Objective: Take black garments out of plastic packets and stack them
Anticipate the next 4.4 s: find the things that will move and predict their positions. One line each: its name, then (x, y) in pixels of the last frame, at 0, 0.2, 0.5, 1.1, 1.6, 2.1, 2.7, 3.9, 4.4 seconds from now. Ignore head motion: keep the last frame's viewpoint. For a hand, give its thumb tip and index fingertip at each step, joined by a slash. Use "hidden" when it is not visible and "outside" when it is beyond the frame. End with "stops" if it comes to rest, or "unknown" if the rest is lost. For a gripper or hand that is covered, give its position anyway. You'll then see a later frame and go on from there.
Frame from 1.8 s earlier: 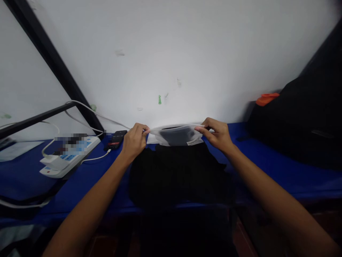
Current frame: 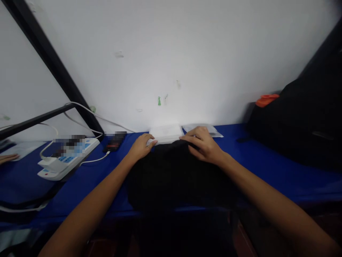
black garment: (175, 150) (170, 152) (174, 152) (181, 157) (176, 160) (174, 161) (179, 160) (178, 159) (184, 163)
left hand: (157, 142)/(156, 140) (167, 150)/(169, 137) (166, 162)/(172, 140) (163, 167)/(165, 155) (151, 167)/(152, 157) (149, 153)/(148, 150) (162, 164)/(164, 162) (164, 167)/(159, 160) (164, 196)/(170, 177)
right hand: (189, 146)/(179, 139) (183, 155)/(171, 150) (190, 149)/(179, 147) (210, 154)/(203, 159) (213, 151)/(204, 157) (206, 157)/(200, 157) (203, 164)/(197, 154) (198, 162)/(198, 156) (216, 181)/(212, 176)

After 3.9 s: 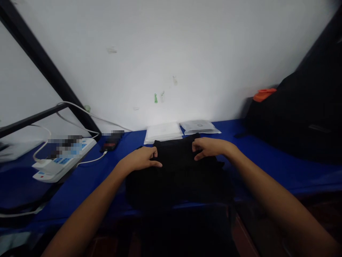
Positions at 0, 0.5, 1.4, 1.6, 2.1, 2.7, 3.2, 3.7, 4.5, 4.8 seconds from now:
frosted plastic packet: (199, 127) (199, 127) (199, 127) (199, 127) (197, 124) (172, 142) (173, 143) (173, 146) (174, 137) (175, 140)
black garment: (176, 157) (178, 169) stops
left hand: (162, 165)/(156, 158) (162, 195)/(168, 175) (169, 173)/(168, 147) (177, 167)/(176, 146) (178, 169)/(177, 149) (169, 151)/(171, 149) (168, 149)/(168, 146) (169, 150)/(172, 150) (159, 141)/(158, 140) (166, 147)/(165, 145)
right hand: (196, 159)/(196, 152) (213, 177)/(210, 173) (199, 148)/(190, 134) (207, 132)/(198, 123) (203, 127)/(202, 123) (179, 151)/(175, 144) (187, 146)/(186, 146) (183, 150)/(184, 153) (190, 141)/(189, 139) (188, 149)/(181, 141)

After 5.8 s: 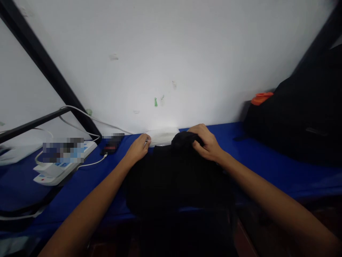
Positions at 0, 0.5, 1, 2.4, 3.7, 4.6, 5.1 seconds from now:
black garment: (185, 143) (173, 153) (176, 157) (170, 159) (173, 155) (176, 160) (176, 160)
left hand: (151, 141)/(151, 141) (173, 164)/(174, 141) (162, 163)/(167, 154) (145, 146)/(149, 143) (161, 156)/(157, 154) (161, 185)/(159, 175) (159, 196)/(155, 161)
right hand: (193, 141)/(187, 135) (183, 155)/(171, 155) (202, 148)/(191, 149) (196, 148)/(193, 147) (190, 145)/(190, 142) (208, 178)/(206, 176) (198, 205)/(184, 166)

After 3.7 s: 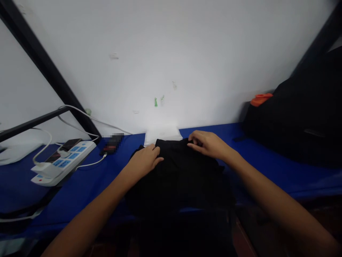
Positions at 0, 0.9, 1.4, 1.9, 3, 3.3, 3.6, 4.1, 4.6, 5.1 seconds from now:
black garment: (174, 156) (177, 162) (177, 162) (177, 162) (177, 162) (178, 158) (180, 160) (171, 163) (175, 162) (170, 164)
left hand: (161, 156)/(157, 155) (162, 186)/(159, 176) (160, 197)/(155, 162) (160, 194)/(156, 161) (155, 152)/(156, 147) (162, 150)/(162, 147) (158, 156)/(156, 155) (143, 155)/(140, 151) (145, 177)/(143, 174) (137, 172)/(131, 171)
right hand: (191, 146)/(190, 143) (209, 180)/(206, 177) (199, 206)/(185, 167) unknown

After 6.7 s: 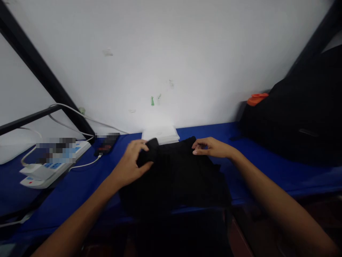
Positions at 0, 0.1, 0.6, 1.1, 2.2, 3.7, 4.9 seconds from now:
frosted plastic packet: (161, 134) (161, 134) (161, 134) (162, 136) (163, 143) (173, 147) (180, 149)
black garment: (150, 151) (159, 166) (174, 157) (178, 160) (170, 153) (176, 157) (178, 153)
left hand: (150, 162)/(148, 153) (159, 176)/(161, 161) (169, 160)/(171, 153) (150, 140)/(153, 139) (158, 157)/(170, 143) (169, 171)/(182, 149) (168, 162)/(172, 162)
right hand: (195, 153)/(193, 151) (194, 154)/(193, 151) (183, 167)/(171, 145) (193, 169)/(175, 155) (183, 161)/(169, 151) (177, 162)/(169, 153) (174, 164)/(170, 162)

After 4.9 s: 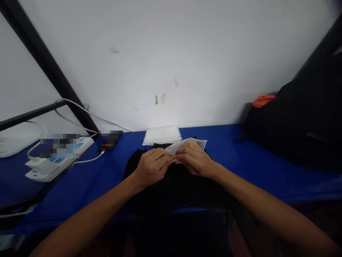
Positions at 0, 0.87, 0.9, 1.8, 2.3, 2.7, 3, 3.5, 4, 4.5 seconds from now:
frosted plastic packet: (185, 148) (182, 151) (182, 151) (199, 130) stops
black garment: hidden (177, 164) (177, 164) (177, 164) (177, 164) (177, 164) (175, 159) (172, 163) stops
left hand: (172, 160)/(175, 160) (171, 161)/(173, 160) (172, 162)/(174, 160) (138, 205)/(143, 202) (137, 183)/(138, 185) (152, 149)/(152, 143) (156, 148)/(156, 147) (144, 156)/(140, 148) (143, 148)/(141, 146) (141, 167)/(136, 159)
right hand: (178, 162)/(174, 160) (192, 152)/(184, 141) (192, 150)/(184, 143) (206, 160)/(196, 148) (215, 190)/(213, 188) (197, 141)/(193, 137) (196, 141)/(195, 140) (198, 153)/(198, 151) (199, 147)/(203, 145) (197, 148)/(198, 146)

